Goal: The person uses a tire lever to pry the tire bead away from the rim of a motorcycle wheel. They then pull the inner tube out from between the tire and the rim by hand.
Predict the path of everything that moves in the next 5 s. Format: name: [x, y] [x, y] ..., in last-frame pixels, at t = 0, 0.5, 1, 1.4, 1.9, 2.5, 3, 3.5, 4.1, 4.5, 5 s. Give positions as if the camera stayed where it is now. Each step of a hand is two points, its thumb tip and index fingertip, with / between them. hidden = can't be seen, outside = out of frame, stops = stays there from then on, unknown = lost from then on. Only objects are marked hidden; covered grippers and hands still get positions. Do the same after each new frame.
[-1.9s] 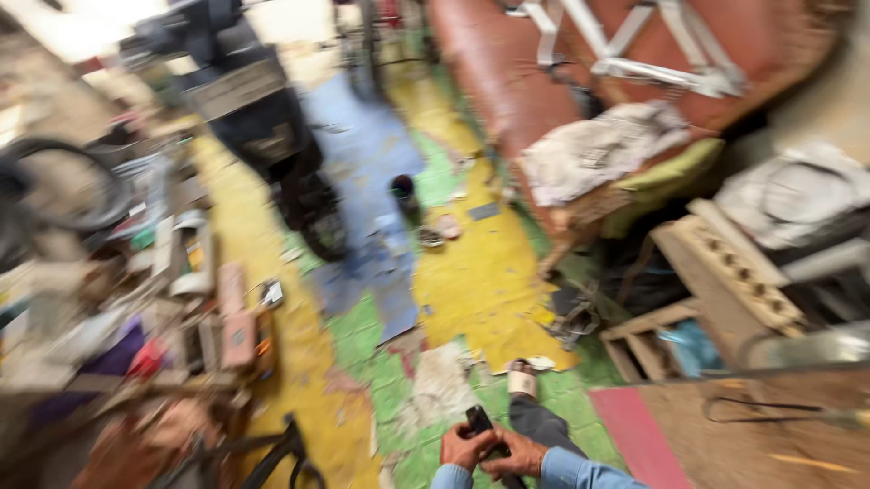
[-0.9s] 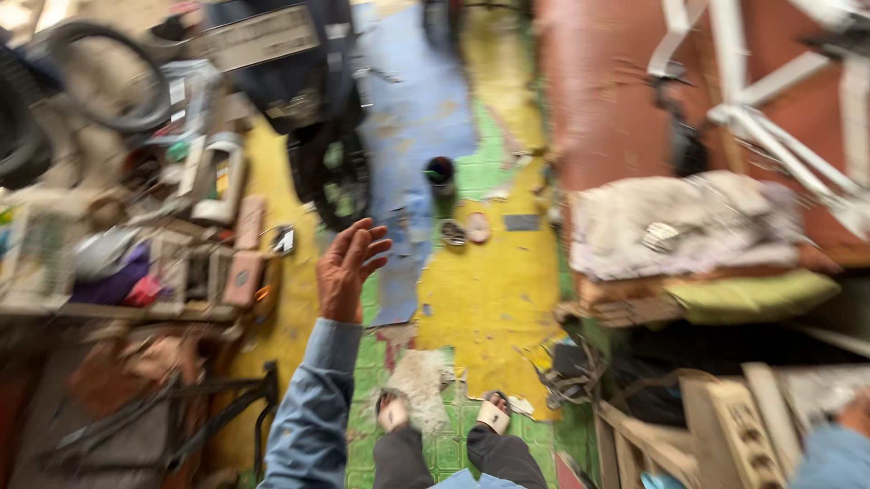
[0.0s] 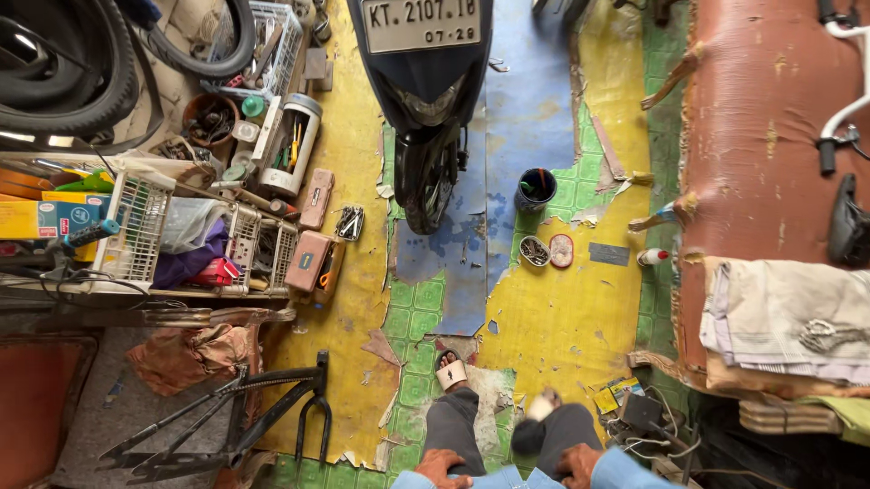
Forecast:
flat steel tire lever: hidden hidden hidden hidden hidden [446, 210] [431, 225] [439, 237] [434, 248] stops
left hand: [478, 479]/[468, 454] [472, 386]/[471, 379] [447, 312]/[449, 310] [435, 255]/[429, 257] [439, 225]/[400, 223] [430, 213]/[400, 206] [426, 201]/[403, 198] [428, 202]/[399, 194] [431, 228]/[414, 220] [430, 229]/[418, 224] [430, 228]/[420, 224]
right hand: [561, 477]/[550, 461] [546, 379]/[545, 377] [547, 371]/[548, 372] [511, 273]/[510, 271] [457, 220]/[454, 211] [448, 213]/[445, 206] [434, 226]/[438, 222] [443, 244]/[438, 250] [438, 253]/[431, 255] [433, 250]/[426, 252] [436, 244]/[431, 250]

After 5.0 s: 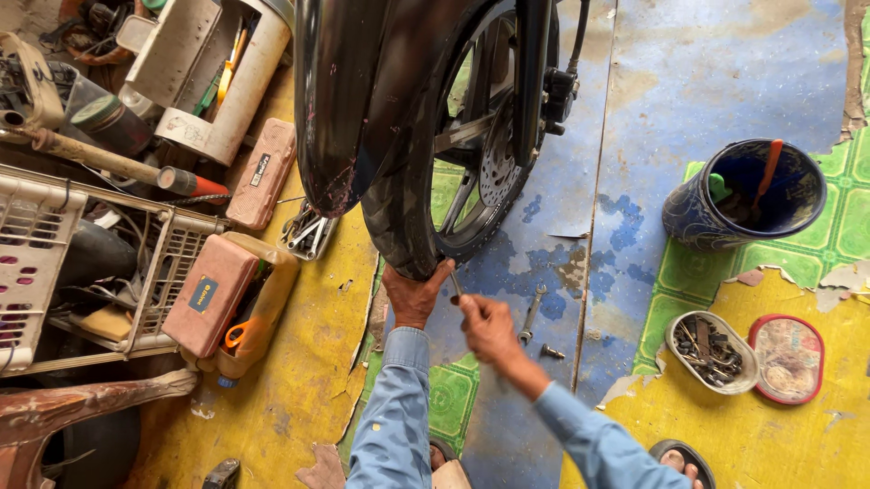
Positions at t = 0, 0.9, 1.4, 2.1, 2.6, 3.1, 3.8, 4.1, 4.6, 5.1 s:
motorcycle front wheel with black tire: [455, 143] [463, 136] [469, 139] [465, 142] [461, 142] [470, 145] [467, 138] [467, 135] [465, 122] [459, 129]
flat steel tire lever: [458, 292] [479, 309] [477, 292] [475, 299] [470, 300] [497, 294] [522, 268] [520, 256] [511, 210] [503, 222]
left hand: [451, 261]/[431, 248] [483, 194]/[491, 150] [440, 134]/[457, 107] [452, 136]/[459, 112] [441, 138]/[454, 110] [436, 184]/[355, 149] [430, 193]/[366, 154] [431, 194]/[368, 156] [419, 193]/[343, 149] [420, 183]/[355, 145]
right hand: [462, 295]/[453, 303] [484, 333]/[482, 297] [490, 325]/[480, 287] [484, 343]/[485, 299] [477, 333]/[483, 307] [534, 303]/[534, 315] [617, 228]/[580, 247] [623, 195]/[582, 219] [638, 122]/[585, 147] [533, 170]/[518, 212]

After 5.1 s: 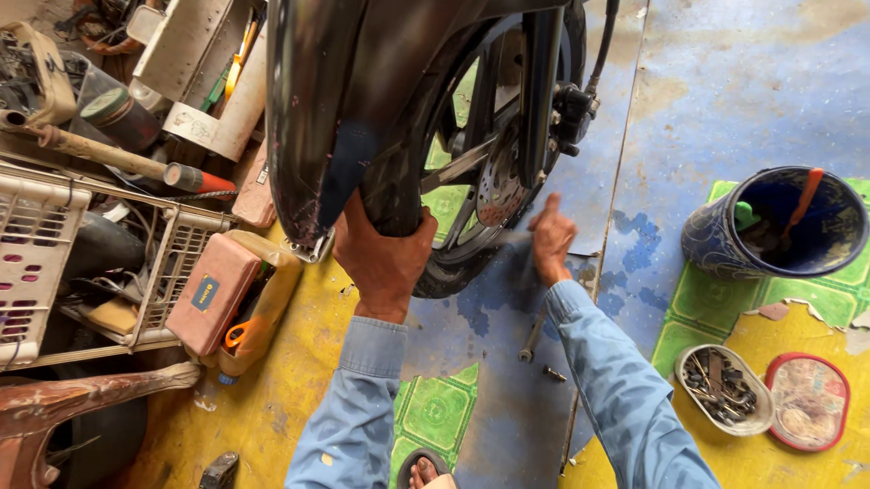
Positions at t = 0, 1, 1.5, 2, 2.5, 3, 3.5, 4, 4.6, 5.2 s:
flat steel tire lever: [514, 238] [814, 214] [781, 213] [798, 210] [566, 247] [488, 304] [499, 297] [493, 301] [522, 293] [593, 277]
left hand: [423, 207]/[356, 169] [441, 182]/[355, 131] [439, 186]/[351, 134] [440, 190]/[354, 153] [440, 237]/[371, 211] [437, 235]/[363, 205] [437, 233]/[365, 199] [436, 234]/[368, 206] [433, 241]/[345, 218] [426, 229]/[352, 200]
right hand: [548, 186]/[531, 227] [854, 220]/outside [805, 218]/[805, 215] [834, 221]/[860, 220] [610, 278]/[612, 272] [499, 339]/[499, 333] [509, 334]/[508, 330] [503, 338]/[502, 333] [529, 322]/[525, 319] [576, 296]/[595, 285]

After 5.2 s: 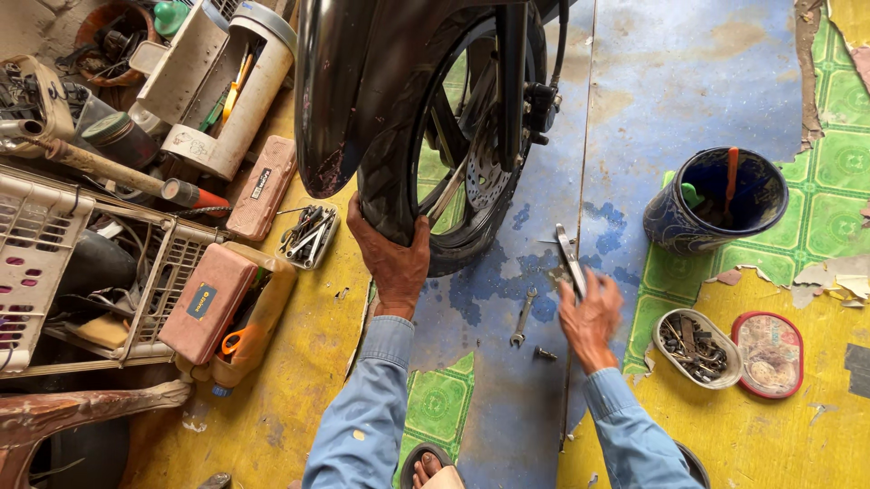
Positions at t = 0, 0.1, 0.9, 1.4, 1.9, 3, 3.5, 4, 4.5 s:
motorcycle front wheel with black tire: [449, 143] [451, 144] [446, 142] [449, 143] [438, 159] [451, 160] stops
flat steel tire lever: [571, 265] [578, 279] [578, 279] [578, 279] [578, 279] [529, 275] [450, 306] [435, 305] [471, 300]
flat steel tire lever: [450, 187] [450, 187] [487, 155] [498, 231] [509, 295] [477, 308] stops
left hand: [423, 217]/[359, 191] [425, 216]/[359, 191] [431, 215]/[361, 191] [428, 214]/[360, 190] [420, 206]/[353, 179] [430, 165]/[381, 143] [438, 253]/[399, 230] [432, 254]/[406, 235] [439, 258]/[410, 235]
right hand: [558, 286]/[574, 275] [520, 256]/[526, 244] [464, 192]/[455, 190] [504, 221]/[495, 221] [506, 307]/[501, 316] [533, 303]/[532, 297] [460, 341]/[450, 331] [440, 335]/[428, 327] [483, 334]/[483, 311]

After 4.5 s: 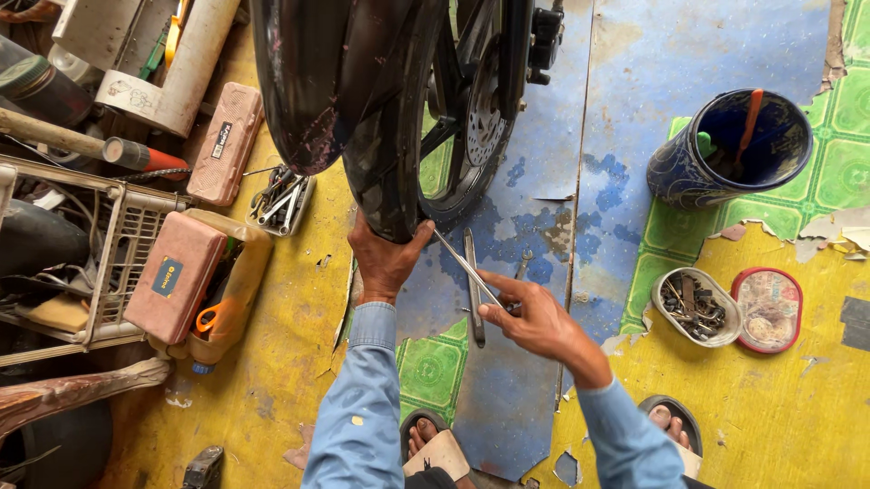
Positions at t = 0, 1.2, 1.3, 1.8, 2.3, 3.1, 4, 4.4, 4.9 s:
flat steel tire lever: [466, 268] [492, 201] [493, 183] [458, 214] [455, 232] [442, 263] [425, 257] [456, 249] [462, 201]
left hand: [429, 221]/[395, 196] [428, 195]/[345, 161] [426, 193]/[343, 160] [417, 176]/[330, 146] [414, 133]/[317, 94] [426, 221]/[388, 196] [414, 219]/[391, 205] [416, 221]/[387, 196] [422, 230]/[382, 189]
right hand: [480, 302]/[478, 276] [559, 121]/[559, 151] [585, 85]/[566, 119] [484, 197]/[495, 219] [479, 264]/[473, 248] [452, 291]/[451, 272] [427, 284]/[427, 263] [474, 275]/[472, 253] [497, 186]/[507, 186]

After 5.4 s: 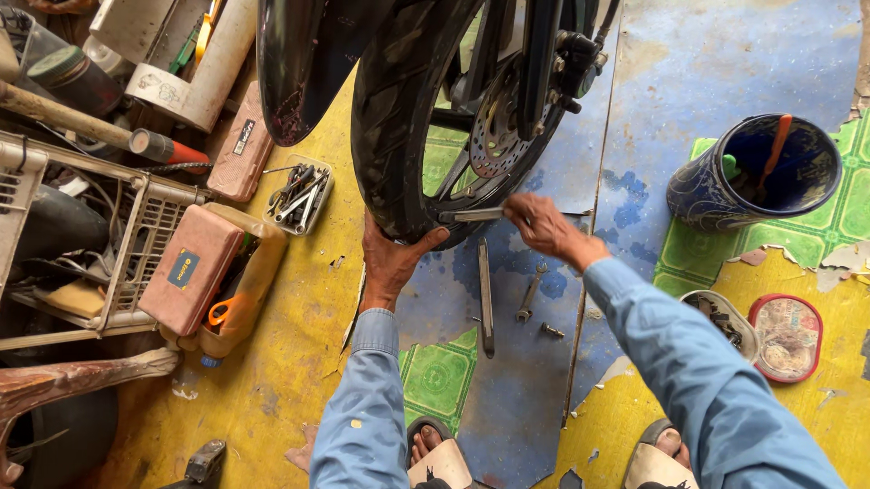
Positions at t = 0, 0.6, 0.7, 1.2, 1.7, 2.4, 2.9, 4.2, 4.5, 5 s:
flat steel tire lever: [478, 215] [481, 244] [474, 248] [446, 265] [433, 264] [427, 261] [442, 257] [476, 207] [474, 210] [495, 249]
left hand: [446, 230]/[403, 192] [427, 188]/[369, 160] [426, 186]/[356, 156] [434, 225]/[411, 203] [427, 220]/[406, 198] [423, 218]/[402, 199] [428, 220]/[406, 197] [455, 238]/[405, 197] [452, 234]/[404, 195] [430, 191]/[381, 171]
right hand: [506, 209]/[511, 213] [493, 272]/[487, 269] [486, 281]/[477, 276] [459, 296]/[445, 290] [435, 294]/[423, 285] [424, 289]/[416, 276] [447, 279]/[442, 286] [507, 192]/[493, 190] [502, 202]/[492, 202] [499, 277]/[494, 281]

